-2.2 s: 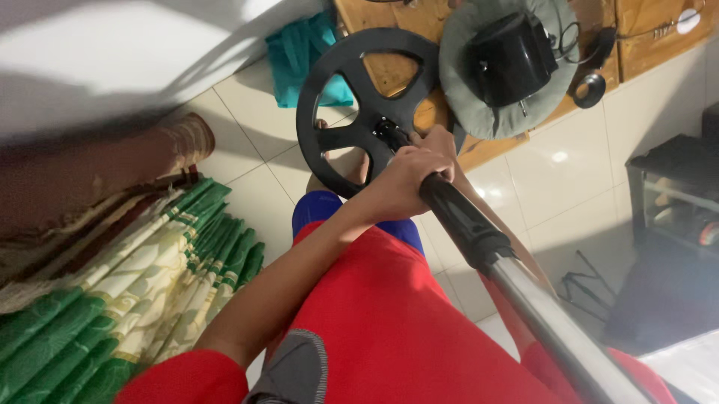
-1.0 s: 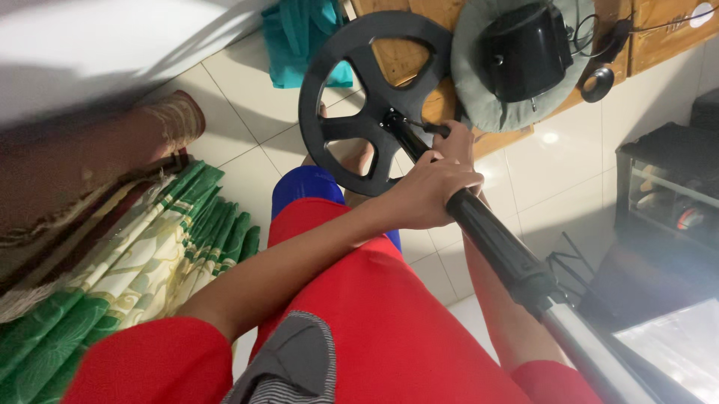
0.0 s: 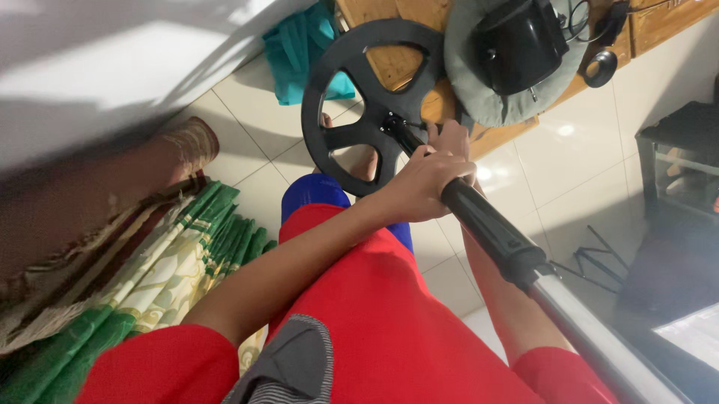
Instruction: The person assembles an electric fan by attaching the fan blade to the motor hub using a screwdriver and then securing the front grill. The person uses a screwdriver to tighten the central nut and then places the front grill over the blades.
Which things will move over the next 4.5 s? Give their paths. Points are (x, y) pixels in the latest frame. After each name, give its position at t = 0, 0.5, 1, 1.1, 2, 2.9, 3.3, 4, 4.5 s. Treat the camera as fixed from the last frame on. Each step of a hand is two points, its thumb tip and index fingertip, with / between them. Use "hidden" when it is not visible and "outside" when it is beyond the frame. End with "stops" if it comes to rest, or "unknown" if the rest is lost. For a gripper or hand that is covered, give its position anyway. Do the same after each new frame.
fan stand with black round base and metal pole: (392, 123) (402, 133) (401, 131) (402, 129) (463, 194) (462, 148) (460, 161) (453, 160) (443, 169)
black-handled screwdriver: (427, 127) (421, 130) (412, 125) (412, 124) hidden hidden hidden hidden hidden
left hand: (465, 202)/(465, 191) (461, 200)/(462, 185) (460, 198)/(458, 184) (461, 196)/(459, 183) (467, 213)/(498, 126) (462, 178)/(463, 114) (458, 190)/(480, 131) (453, 208)/(474, 130) (442, 203)/(467, 135)
right hand: (429, 125)/(440, 131) (422, 133)/(433, 133) (422, 118)/(431, 133) (421, 119)/(429, 122) (400, 129)/(410, 119) (401, 123)/(403, 130) (391, 138)/(388, 130) (385, 146)/(384, 144) (387, 144)/(388, 136)

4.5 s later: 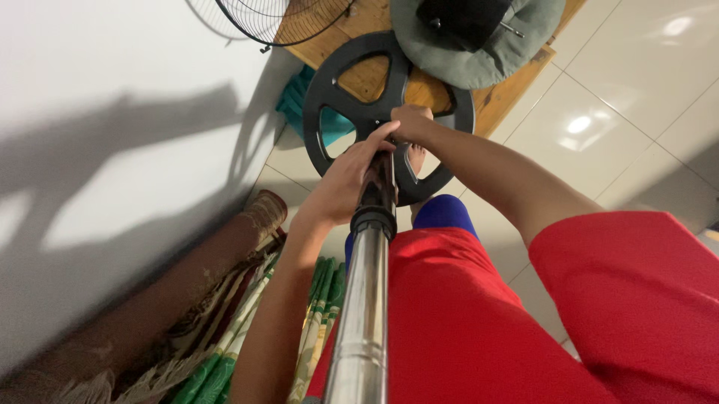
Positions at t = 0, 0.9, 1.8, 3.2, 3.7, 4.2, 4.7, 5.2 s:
fan stand with black round base and metal pole: (381, 163) (378, 129) (374, 134) (389, 163) (387, 154) (431, 155) (662, 238) outside
black-handled screwdriver: hidden hidden hidden hidden hidden (486, 177) (562, 238) (629, 217)
left hand: (395, 196)/(394, 122) (396, 202)/(402, 134) (407, 206)/(407, 132) (411, 207)/(414, 133) (401, 193)/(406, 125) (423, 168)/(414, 161) (672, 180)/(651, 177) outside
right hand: (402, 136)/(404, 127) (387, 120)/(390, 121) (385, 120)/(391, 117) (383, 131)/(388, 124) (380, 123)/(388, 120) (494, 180)/(484, 195) (574, 244)/(563, 252) (631, 223)/(626, 223)

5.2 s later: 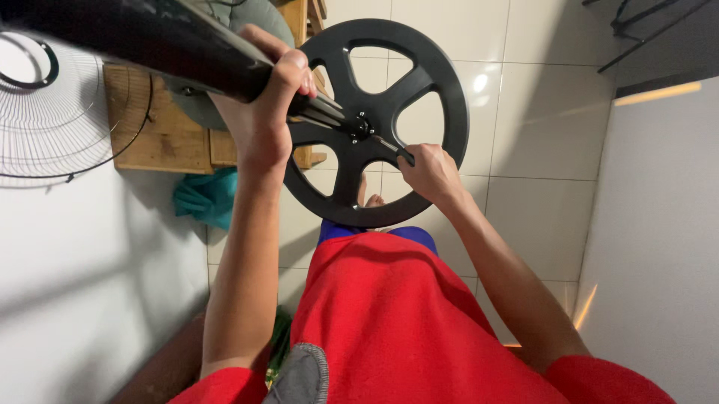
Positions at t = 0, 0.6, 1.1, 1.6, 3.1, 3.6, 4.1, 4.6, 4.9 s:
fan stand with black round base and metal pole: (358, 127) (456, 25) outside outside outside outside outside outside outside
black-handled screwdriver: (399, 151) (430, 99) (446, 78) (458, 46) (452, 47) (449, 50) (451, 45) (453, 40) (454, 37)
left hand: (297, 59)/(287, 69) outside outside outside outside outside outside outside outside
right hand: (400, 157)/(405, 157) (432, 105)/(437, 114) (449, 83)/(454, 94) (465, 51)/(461, 49) (464, 53)/(460, 52) (467, 48)/(467, 51) (461, 37)/(450, 33) (464, 31)/(461, 31) (464, 45)/(471, 40)

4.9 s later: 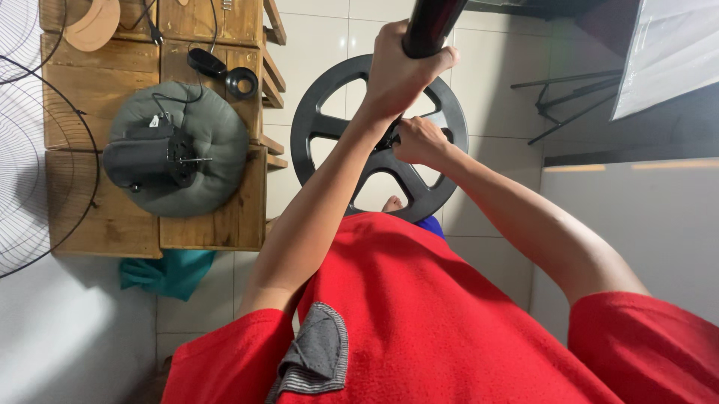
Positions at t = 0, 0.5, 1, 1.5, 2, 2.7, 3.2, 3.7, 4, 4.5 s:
fan stand with black round base and metal pole: (383, 144) (391, 161) (404, 165) (407, 105) outside outside outside outside outside outside
black-handled screwdriver: (395, 139) (401, 142) (401, 135) (402, 135) (404, 134) (445, 31) (441, 4) outside outside outside
left hand: (451, 54)/(427, 65) (462, 74)/(442, 81) (478, 76)/(456, 82) outside/(445, 7) outside (371, 8)/outside (360, 36)/(360, 25) (324, 30)/(316, 3) (311, 74)/(302, 62) (287, 74)/(295, 75)
right hand: (404, 148)/(410, 142) (404, 147)/(404, 135) (403, 142)/(406, 135) (393, 106)/(399, 102) (414, 128)/(419, 152) (474, 34)/(448, 49) (426, 28)/(400, 25) outside outside outside

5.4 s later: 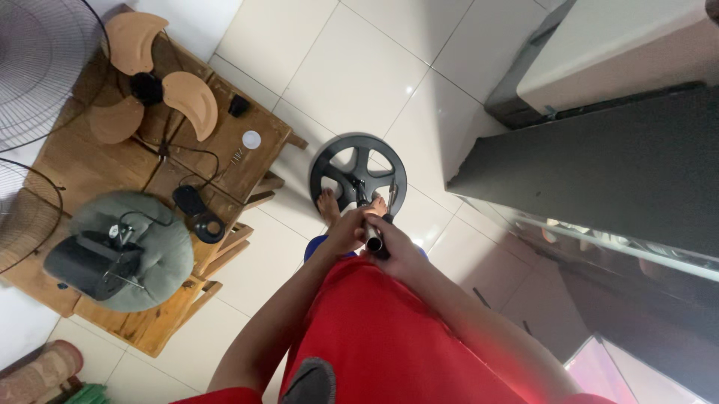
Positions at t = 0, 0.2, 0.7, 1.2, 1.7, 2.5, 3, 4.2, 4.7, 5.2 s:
fan stand with black round base and metal pole: (361, 191) (347, 185) (326, 190) (324, 199) (338, 186) (374, 88) (369, 24) outside outside outside
black-handled screwdriver: (388, 219) (370, 201) (326, 207) (359, 230) (439, 267) (460, 195) (458, 107) outside outside outside
left hand: (374, 232)/(378, 215) (356, 217)/(360, 203) (325, 227)/(325, 216) (329, 221)/(314, 224) (346, 165)/(330, 174) outside outside outside outside outside
right hand: (372, 216)/(367, 221) (356, 198)/(350, 205) (312, 211)/(306, 210) (346, 237)/(340, 233) (426, 272)/(426, 274) (448, 203)/(445, 205) (445, 112)/(443, 114) outside outside outside

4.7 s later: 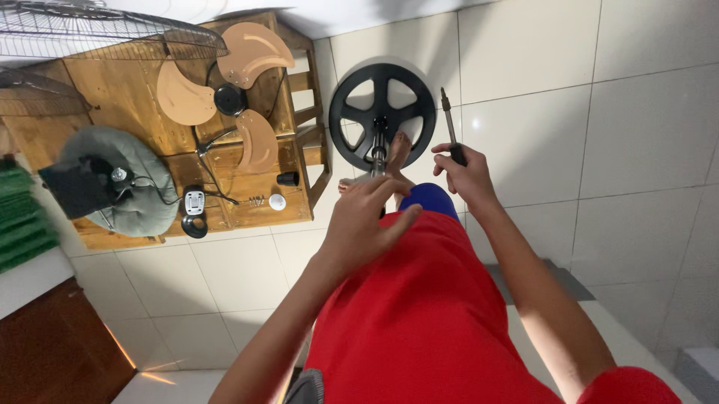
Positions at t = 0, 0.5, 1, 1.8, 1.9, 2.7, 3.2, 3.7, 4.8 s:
fan stand with black round base and metal pole: (380, 130) (376, 129) (370, 124) (375, 140) (375, 143) (395, 132) (390, 156) stops
black-handled screwdriver: (454, 141) (468, 168) (480, 196) (438, 233) (434, 230) (464, 170) (507, 176) (451, 312) (193, 202)
left hand: (409, 209)/(400, 194) (380, 180)/(372, 193) (368, 155)/(363, 162) (367, 189)/(369, 188) (363, 199)/(374, 192) (389, 231)/(399, 228) (378, 276)/(383, 260) (454, 296)/(431, 285) (221, 304)/(222, 294)
right hand: (437, 158)/(432, 153) (455, 183)/(448, 180) (464, 206)/(458, 204) (420, 245)/(419, 239) (416, 242)/(415, 235) (458, 181)/(455, 181) (498, 196)/(482, 194) (480, 337)/(474, 347) (194, 211)/(200, 205)

